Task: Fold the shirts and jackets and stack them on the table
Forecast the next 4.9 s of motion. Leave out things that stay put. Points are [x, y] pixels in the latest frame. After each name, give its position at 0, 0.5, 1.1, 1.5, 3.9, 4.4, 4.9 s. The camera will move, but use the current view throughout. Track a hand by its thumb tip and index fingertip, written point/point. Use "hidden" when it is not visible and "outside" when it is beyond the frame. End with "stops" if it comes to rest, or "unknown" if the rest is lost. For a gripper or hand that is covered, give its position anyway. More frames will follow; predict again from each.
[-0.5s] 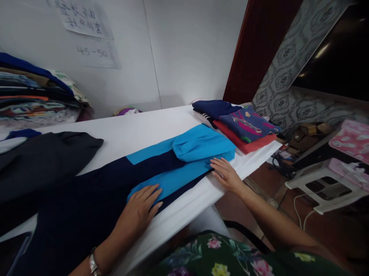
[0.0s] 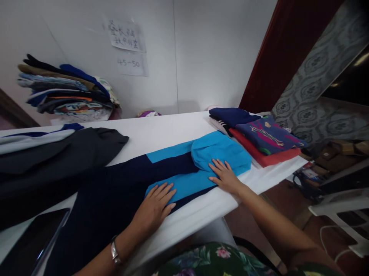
navy and turquoise hooded jacket: [161, 176] [161, 176] [161, 176] [173, 170] [215, 157] [217, 155] [215, 159]
left hand: [173, 204]/[177, 191] [111, 193]/[99, 183] [99, 188]/[79, 188] [102, 184]/[99, 190] [198, 159]/[192, 150] [199, 162]/[193, 152] [191, 154]/[188, 149]

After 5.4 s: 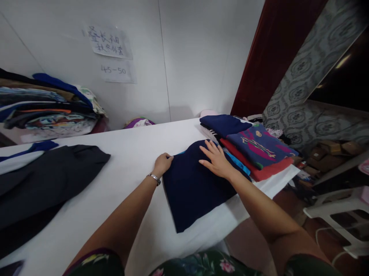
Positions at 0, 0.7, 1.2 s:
right hand: [203, 160]/[203, 148] [198, 151]/[199, 143] [201, 151]/[203, 146]

